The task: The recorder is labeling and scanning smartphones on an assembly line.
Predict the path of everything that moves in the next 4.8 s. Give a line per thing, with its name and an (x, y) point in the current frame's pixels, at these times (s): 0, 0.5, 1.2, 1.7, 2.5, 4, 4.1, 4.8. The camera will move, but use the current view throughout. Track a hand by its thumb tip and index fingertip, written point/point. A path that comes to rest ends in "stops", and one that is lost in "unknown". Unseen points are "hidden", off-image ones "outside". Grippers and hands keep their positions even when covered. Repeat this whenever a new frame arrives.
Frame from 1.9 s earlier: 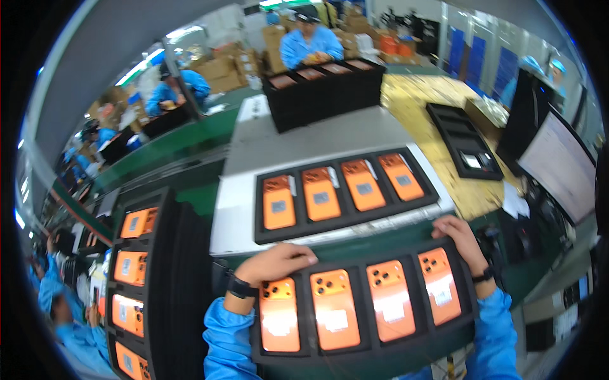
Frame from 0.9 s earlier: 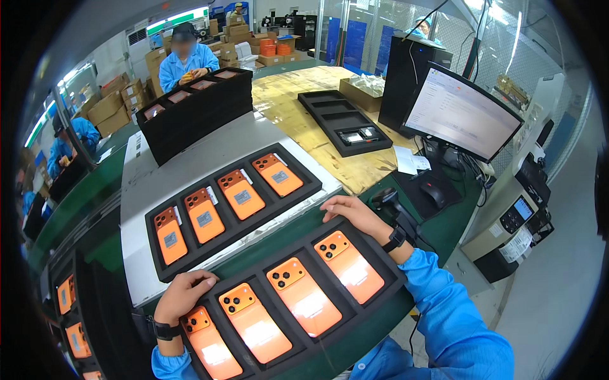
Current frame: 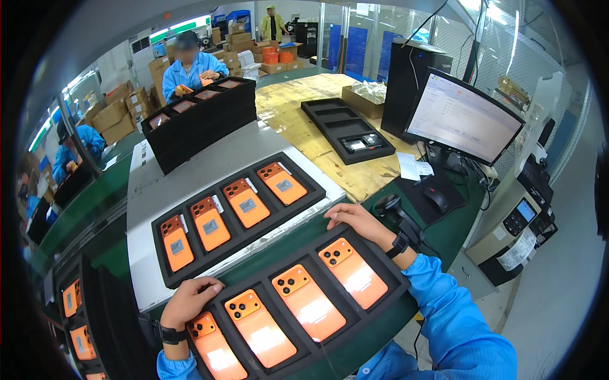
white barcode label strip: (517, 253) (517, 253) (517, 253) (517, 253) (517, 253) (422, 318) (411, 329) (305, 373)
left hand: (219, 288)/(220, 289) (218, 288)/(220, 288) (218, 288)/(220, 289) (218, 288)/(219, 289) (212, 285)/(213, 288) (253, 323)/(259, 314) (278, 335)/(281, 324) (246, 358)/(237, 343)
right hand: (333, 215)/(326, 219) (332, 215)/(326, 218) (333, 215)/(326, 219) (331, 216)/(324, 217) (438, 244)/(431, 243) (425, 311)/(414, 298) (413, 322)/(400, 308) (357, 326)/(347, 313)

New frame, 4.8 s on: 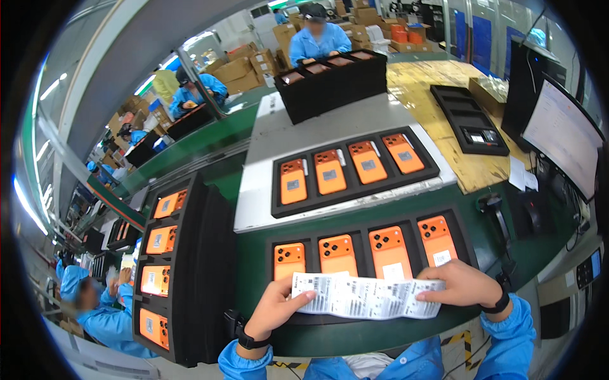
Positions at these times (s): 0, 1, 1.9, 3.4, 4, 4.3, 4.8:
white barcode label strip: (366, 296) (393, 282) (422, 270) (443, 272) (401, 278) (390, 285) (399, 280)
white barcode label: hidden hidden (463, 257) (449, 225) stops
left hand: (313, 292)/(312, 279) (398, 284)/(392, 282) (411, 268)/(400, 266) (432, 277)/(420, 275) (398, 277)/(389, 273) (403, 279)/(398, 274) (399, 276)/(390, 276)
right hand: (420, 300)/(418, 287) (408, 279)/(407, 278) (468, 251)/(465, 244) (459, 238)/(458, 223) (421, 282)/(424, 274) (408, 276)/(409, 272) (410, 269)/(413, 267)

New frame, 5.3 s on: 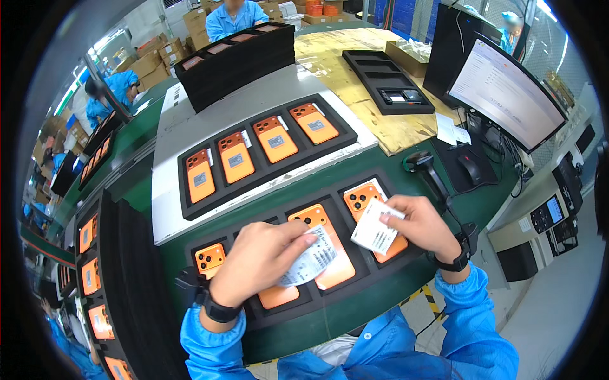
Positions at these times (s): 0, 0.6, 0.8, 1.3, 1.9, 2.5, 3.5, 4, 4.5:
white barcode label strip: (310, 258) (316, 291) (301, 297) (303, 296) (314, 289) (296, 300) (302, 283) (292, 297) (259, 301)
white barcode label: (378, 226) (340, 213) (319, 220) (318, 217) (330, 212) stops
white barcode label: hidden hidden hidden hidden hidden hidden (321, 280) (337, 240) (266, 240)
orange smartphone: (324, 247) (317, 240) (308, 247) (310, 246) stops
orange smartphone: (272, 275) (272, 275) (272, 275) (272, 275) (272, 275) (272, 275) (272, 275) (272, 275) (240, 255)
left hand: (315, 242)/(308, 243) (324, 275)/(327, 269) (308, 279)/(309, 276) (312, 279)/(325, 266) (327, 275)/(316, 274) (299, 290)/(294, 282) (288, 284)/(285, 281) (289, 281)/(284, 280) (248, 287)/(262, 287)
right hand: (380, 223)/(378, 218) (356, 223)/(349, 200) (337, 230)/(329, 209) (327, 252)/(317, 221) (357, 236)/(351, 222) (307, 281)/(307, 274) (308, 263)/(311, 260) (343, 229)/(338, 219) (290, 261)/(284, 227)

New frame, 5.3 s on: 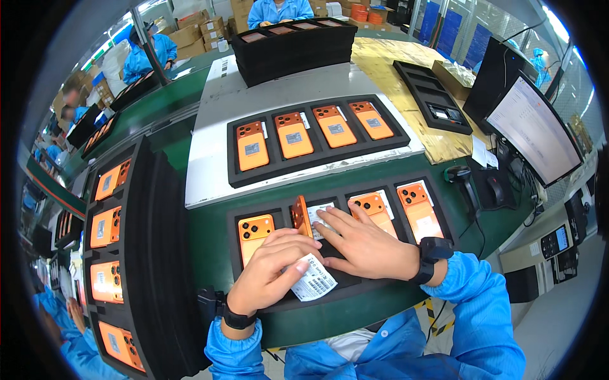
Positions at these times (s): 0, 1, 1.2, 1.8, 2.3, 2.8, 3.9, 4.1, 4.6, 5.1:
white barcode label strip: (312, 279) (305, 287) (308, 276) (302, 232) (307, 230) (303, 231) (267, 229) (265, 232) (265, 230) (277, 231)
orange smartphone: (304, 226) (314, 243) stops
orange smartphone: (257, 241) (257, 241) (257, 241) (257, 241) (257, 241) (260, 252) (245, 248) (245, 248) (246, 248) (263, 257)
left hand: (307, 263)/(316, 265) (310, 278)/(305, 272) (307, 278)/(302, 266) (235, 236)/(238, 226) (243, 243)/(246, 233) (274, 273)/(275, 271) (265, 272)/(255, 277) (264, 271)/(256, 276) (265, 272)/(255, 275) (247, 266)/(244, 260)
right hand: (325, 262)/(321, 225) (320, 283)/(311, 262) (318, 277)/(308, 252) (320, 234)/(310, 224) (322, 233)/(315, 222) (317, 234)/(311, 223) (291, 234)/(284, 213) (278, 270)/(269, 235) (276, 268)/(266, 233) (394, 210)/(388, 187)

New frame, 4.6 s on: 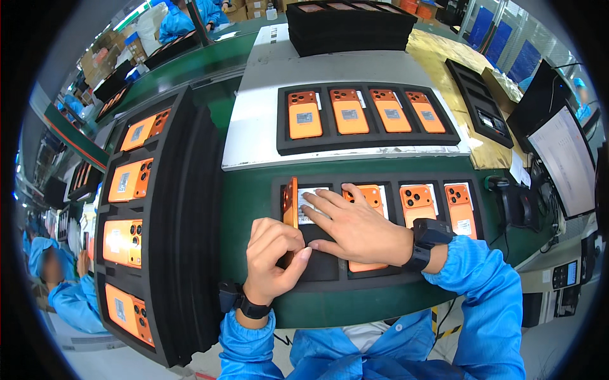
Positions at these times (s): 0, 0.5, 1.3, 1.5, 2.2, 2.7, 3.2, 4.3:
white barcode label strip: (310, 204) (327, 207) (332, 172) (326, 107) (316, 96) (315, 90) stops
white barcode label: (468, 195) (473, 185) (480, 168) (461, 113) (433, 95) stops
white barcode label: (433, 199) (433, 199) (440, 172) (423, 110) (399, 93) stops
white barcode label: (383, 199) (383, 199) (391, 172) (377, 108) (359, 92) stops
orange smartphone: (461, 213) (461, 213) (475, 193) (456, 128) (428, 105) stops
orange smartphone: (420, 217) (420, 217) (436, 197) (418, 126) (392, 104) stops
orange smartphone: (365, 228) (365, 228) (375, 196) (363, 123) (346, 105) (344, 100) stops
orange smartphone: (291, 220) (307, 232) (305, 196) (304, 123) (299, 109) (298, 103) stops
black foam phone tray: (395, 227) (395, 227) (406, 197) (391, 125) (370, 106) (367, 101) stops
black handheld barcode scanner: (499, 193) (499, 193) (499, 193) (499, 193) (499, 193) (499, 193) (499, 193) (484, 238)
left hand: (307, 249)/(296, 251) (288, 239)/(286, 232) (268, 225)/(259, 200) (273, 146)/(271, 131) (277, 133)/(271, 124) (278, 127)/(271, 118) (293, 195)/(298, 182) (284, 197)/(289, 190)
right hand: (315, 245)/(310, 207) (443, 207)/(441, 182) (497, 209)/(493, 189) (478, 144)/(473, 136) (446, 125)/(446, 122) (442, 125)/(448, 119) (502, 220)/(516, 196) (484, 259)/(484, 220)

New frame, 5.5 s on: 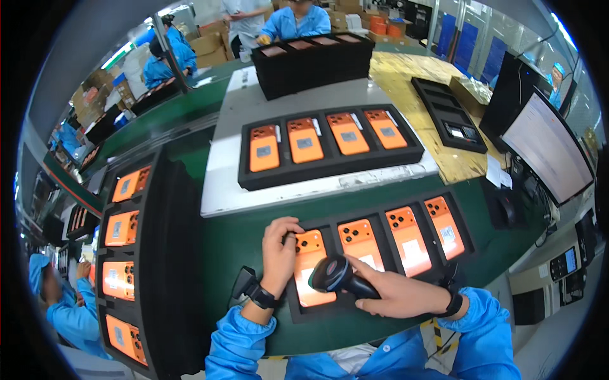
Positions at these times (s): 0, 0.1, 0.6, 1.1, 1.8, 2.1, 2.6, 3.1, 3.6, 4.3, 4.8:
black foam phone tray: (385, 247) (387, 247) (368, 245) stops
black handheld barcode scanner: (343, 278) (339, 279) (457, 205) (469, 187) (466, 197) stops
left hand: (291, 236)/(297, 231) (291, 237)/(299, 232) (284, 236)/(295, 229) (284, 211)/(287, 205) (316, 210)/(314, 209) (313, 213)/(311, 212) (308, 214)/(304, 214) stops
right hand: (360, 305)/(349, 254) (358, 305)/(345, 254) (457, 228)/(456, 192) (470, 205)/(475, 181) (467, 202)/(470, 182) (427, 188)/(423, 182) (418, 199)/(415, 193) stops

